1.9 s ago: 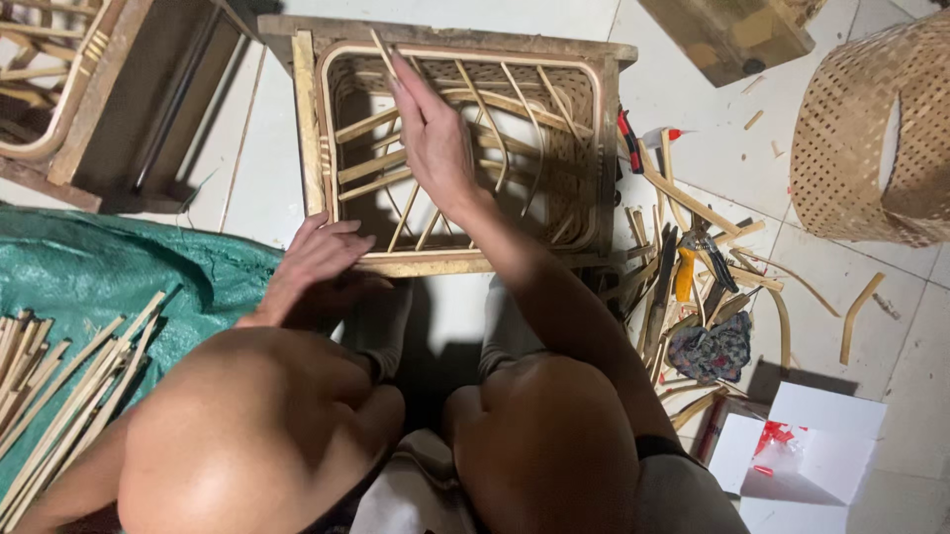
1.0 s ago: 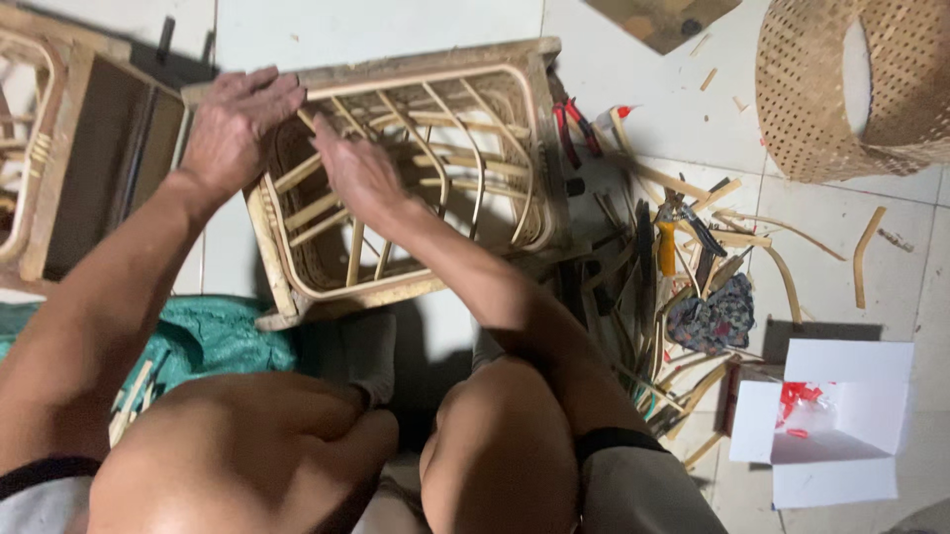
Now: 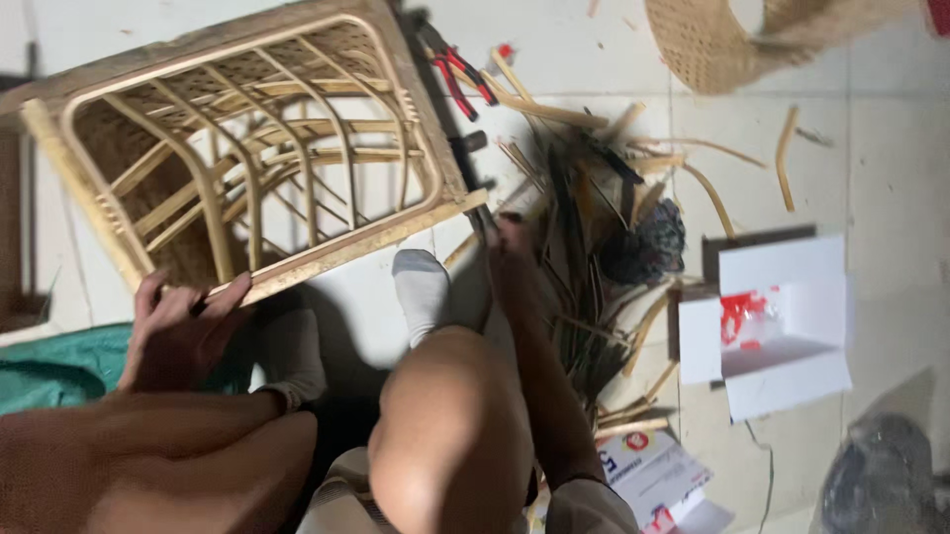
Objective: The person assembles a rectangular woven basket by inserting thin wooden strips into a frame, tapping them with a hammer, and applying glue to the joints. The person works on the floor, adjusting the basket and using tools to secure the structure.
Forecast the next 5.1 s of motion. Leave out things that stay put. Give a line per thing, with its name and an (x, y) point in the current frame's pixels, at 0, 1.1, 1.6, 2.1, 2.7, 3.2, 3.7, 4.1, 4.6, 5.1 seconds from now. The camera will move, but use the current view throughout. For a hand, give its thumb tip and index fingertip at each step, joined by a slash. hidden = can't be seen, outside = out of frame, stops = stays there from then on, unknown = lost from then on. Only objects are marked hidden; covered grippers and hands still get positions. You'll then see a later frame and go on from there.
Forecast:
rectangular woven basket in wooden frame: (255, 156) (136, 131) (165, 132) (206, 126) (187, 108) (237, 117) (239, 131) (211, 135) (230, 149) (244, 154)
hammer: (481, 208) (336, 260) (321, 228) (160, 258) (77, 146) outside outside outside (417, 33) (442, 113)
left hand: (243, 329)/(228, 287) (124, 461)/(171, 413) (69, 274)/(43, 234) (32, 259)/(56, 242) (33, 222)/(36, 209) outside/(88, 11) outside/(88, 26) (50, 80)/(50, 76) (183, 284)/(189, 265) (209, 295)/(208, 270)
right hand: (491, 235)/(500, 227) (343, 274)/(332, 248) (313, 249)/(299, 217) (163, 264)/(140, 234) (84, 151)/(79, 135) (146, 5)/outside outside outside (420, 31)/(401, 27) (436, 113)/(428, 113)

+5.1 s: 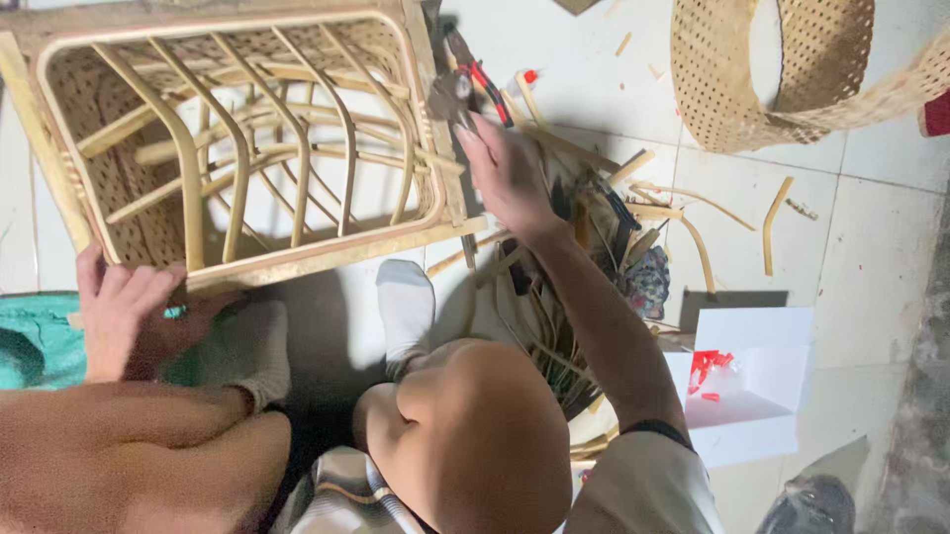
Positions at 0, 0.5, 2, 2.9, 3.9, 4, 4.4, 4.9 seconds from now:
rectangular woven basket in wooden frame: (237, 141) (218, 130) (211, 132) (212, 131) (196, 113) (187, 103) (179, 85) (220, 65)
thin wooden strip: (187, 148) (187, 148) (187, 148) (187, 148) (122, 80) (96, 51) (93, 1) outside
hammer: (469, 131) (549, 236) (493, 278) (476, 247) (494, 171) (515, 118) outside (473, 61)
left hand: (180, 293)/(182, 266) (180, 299)/(154, 264) (185, 303)/(142, 260) (164, 291)/(177, 264) (103, 261)/(83, 202) (45, 215)/outside (128, 203)/(85, 188) (152, 153)/(87, 110)
right hand: (464, 131)/(453, 127) (534, 236)/(539, 217) (490, 297)/(504, 279) (471, 261)/(468, 239) (470, 199)/(481, 188) (485, 142)/(503, 137) outside (452, 59)/(459, 63)

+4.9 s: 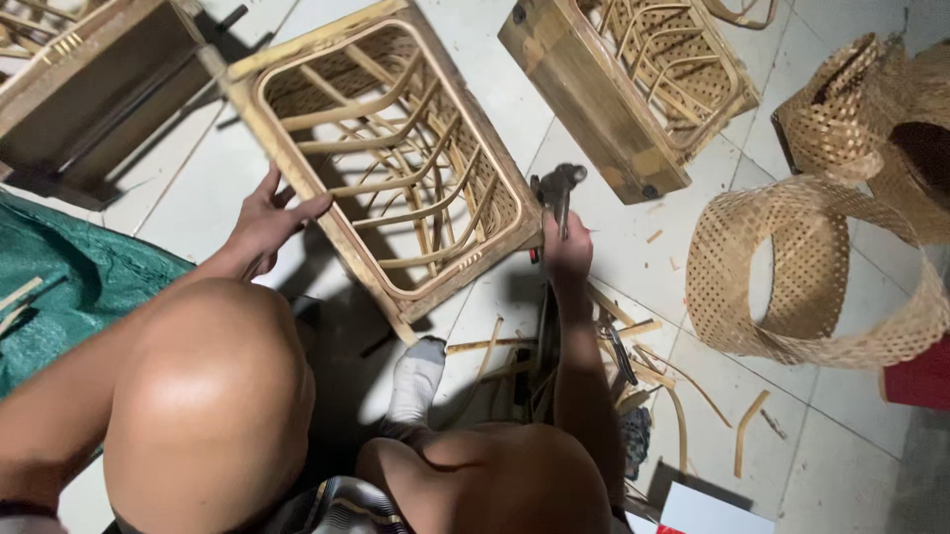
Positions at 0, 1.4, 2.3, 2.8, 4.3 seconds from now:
rectangular woven basket in wooden frame: (393, 163) (398, 157) (404, 142) (399, 141) (392, 160)
thin wooden strip: (378, 107) (416, 95) stops
hammer: (563, 225) (365, 233) (469, 37) (476, 39) (465, 118)
left hand: (326, 203)/(293, 157) (284, 266)/(268, 206) (297, 229)/(281, 206) (292, 232)/(281, 206) (300, 256)/(286, 211)
right hand: (549, 219)/(551, 222) (365, 251)/(354, 220) (466, 28)/(460, 25) (474, 40)/(469, 35) (461, 149)/(461, 125)

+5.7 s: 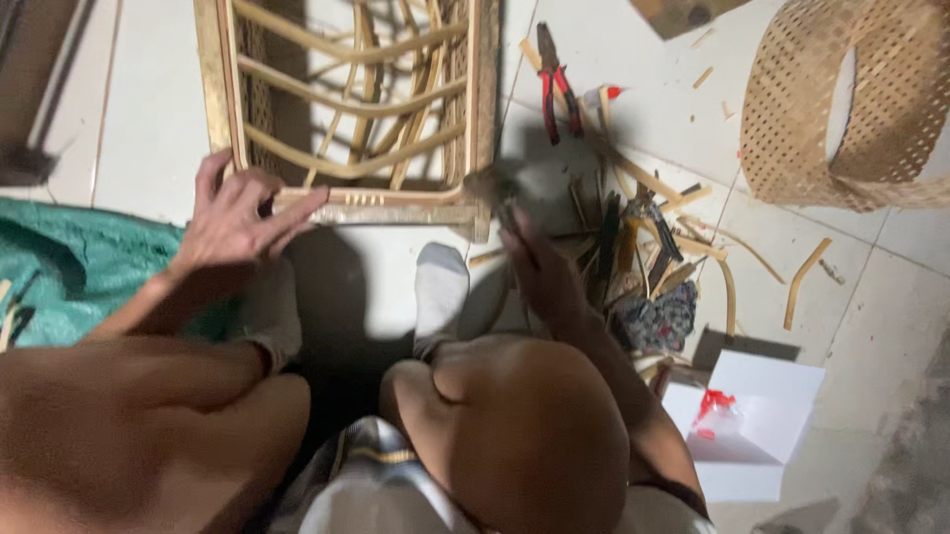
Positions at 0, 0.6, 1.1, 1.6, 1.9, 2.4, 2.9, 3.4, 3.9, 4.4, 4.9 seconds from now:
rectangular woven basket in wooden frame: (353, 89) (353, 59) (351, 36) (363, 47) (364, 49) (356, 24) (369, 41) (361, 41) (379, 48) (374, 20) (374, 16)
hammer: (512, 225) (359, 230) (236, 145) (545, 227) (519, 217) (520, 233) stops
glue bottle with red nozzle: (598, 98) (598, 98) (598, 98) (598, 98) (598, 98) (598, 98) (598, 98) outside outside outside outside
left hand: (308, 224)/(322, 192) (181, 160)/(202, 132) (180, 158)/(194, 142) (320, 238)/(249, 131) (323, 246)/(255, 152) (315, 234)/(249, 151) (318, 236)/(260, 150) (313, 244)/(263, 163) (313, 239)/(253, 149) (292, 125)/(217, 62) (290, 126)/(217, 61)
right hand: (509, 242)/(515, 213) (367, 251)/(356, 204) (251, 171)/(241, 119) (531, 221)/(547, 204) (506, 215)/(526, 196) (619, 78)/(642, 89) (593, 41)/(609, 34) outside outside outside outside

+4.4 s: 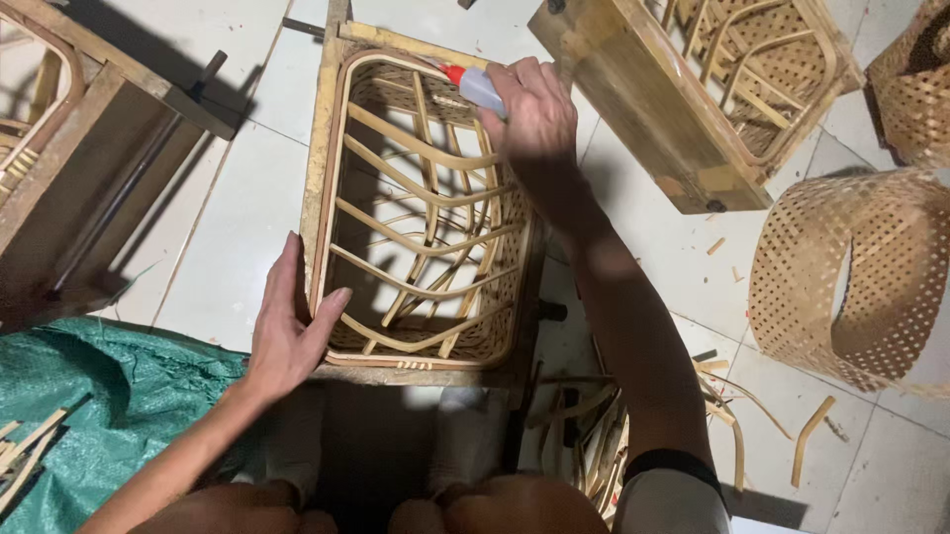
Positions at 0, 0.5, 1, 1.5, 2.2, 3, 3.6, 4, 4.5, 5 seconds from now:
rectangular woven basket in wooden frame: (423, 208) (424, 205) (418, 203) (421, 204) (428, 206) (414, 210) (402, 203) stops
glue bottle with red nozzle: (479, 89) (454, 72) (460, 67) (483, 82) (519, 93) (543, 98) (551, 177) (540, 191) (536, 222) (532, 239)
left hand: (342, 294)/(286, 235) (341, 294)/(286, 234) (337, 293)/(279, 235) (337, 291)/(277, 232) (339, 294)/(277, 233) (328, 294)/(264, 232) (322, 288)/(259, 231) (316, 281)/(258, 228) stops
right hand: (480, 111)/(488, 64) (464, 97)/(467, 51) (474, 86)/(474, 47) (496, 100)/(495, 64) (531, 113)/(534, 79) (557, 112)/(559, 80) (556, 178)/(552, 180) (554, 186)/(535, 195) (552, 220)/(532, 229) (548, 237)/(527, 245)

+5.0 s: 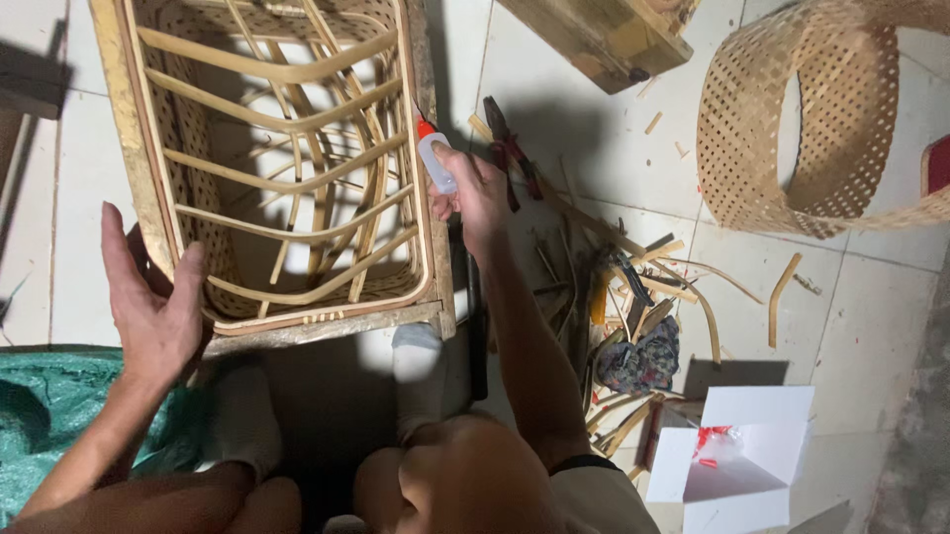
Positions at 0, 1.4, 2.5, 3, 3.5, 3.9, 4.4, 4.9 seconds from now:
rectangular woven basket in wooden frame: (275, 151) (280, 196) (286, 218) (282, 221) (287, 216) (293, 219) (308, 196) (302, 206)
glue bottle with red nozzle: (436, 160) (450, 304) (448, 319) (456, 344) (453, 326) (437, 329) (414, 328) (374, 338)
left hand: (194, 255)/(107, 217) (181, 283)/(99, 243) (228, 357)/(178, 291) (251, 368)/(184, 285) (247, 359)/(166, 280) (258, 360)/(171, 280) (258, 348)/(181, 259) (265, 356)/(182, 265)
right hand: (446, 152)/(432, 168) (456, 297)/(448, 309) (454, 314)/(446, 327) (454, 359)/(460, 340) (461, 340)/(456, 311) (448, 347)/(441, 316) (425, 343)/(418, 313) (386, 356)/(375, 322)

